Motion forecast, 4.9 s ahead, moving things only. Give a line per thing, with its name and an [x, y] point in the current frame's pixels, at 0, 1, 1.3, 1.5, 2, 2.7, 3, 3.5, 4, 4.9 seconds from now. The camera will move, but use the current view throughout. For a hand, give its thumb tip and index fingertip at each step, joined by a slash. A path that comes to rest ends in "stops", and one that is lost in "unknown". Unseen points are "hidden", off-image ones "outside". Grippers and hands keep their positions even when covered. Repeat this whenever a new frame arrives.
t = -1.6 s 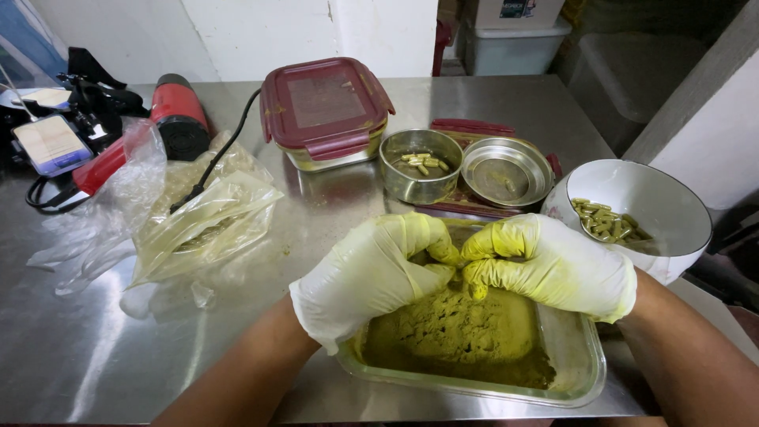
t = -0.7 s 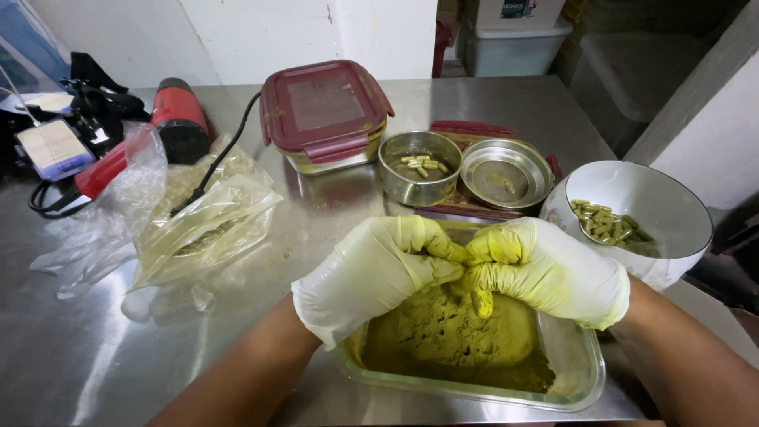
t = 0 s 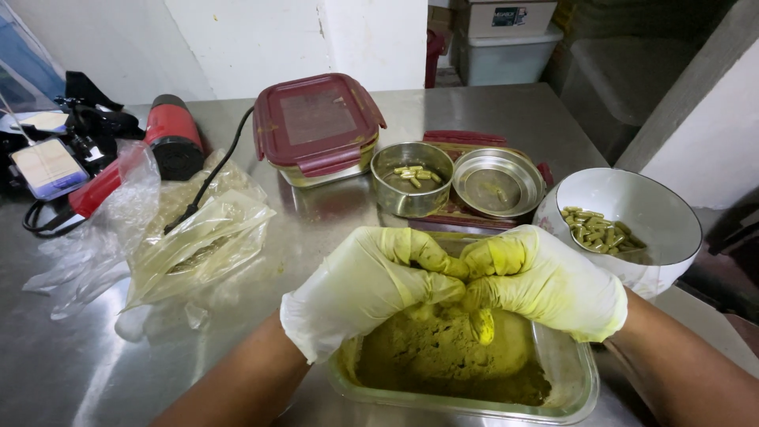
left hand: [459, 286]/[458, 275] [440, 232]/[440, 227] [416, 158]/[416, 164] [491, 163]/[491, 170] [504, 190]/[495, 193] [464, 249]/[459, 241] [457, 262]/[461, 256] [417, 283]/[433, 275] [438, 316]/[441, 304] [445, 338]/[446, 331]
right hand: [468, 294]/[435, 294] [456, 352]/[453, 327] [462, 345]/[464, 337] [465, 347]/[466, 339] [476, 348]/[460, 335] [468, 235]/[444, 239] [461, 245]/[451, 259] [465, 244]/[458, 259] [473, 232]/[481, 254] [467, 243]/[474, 262]

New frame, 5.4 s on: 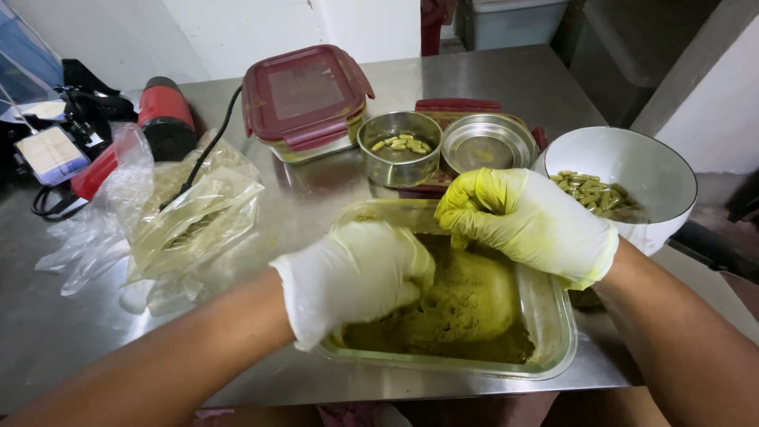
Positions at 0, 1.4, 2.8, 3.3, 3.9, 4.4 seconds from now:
left hand: [408, 291]/[417, 290] [444, 297]/[440, 290] [427, 281]/[425, 274] [427, 267]/[437, 260] [419, 239]/[418, 220] [415, 243]/[413, 225]
right hand: [444, 220]/[447, 231] [446, 228]/[436, 226] [455, 240]/[440, 234] [458, 244]/[440, 233] [449, 234]/[440, 218] [443, 237]/[434, 217]

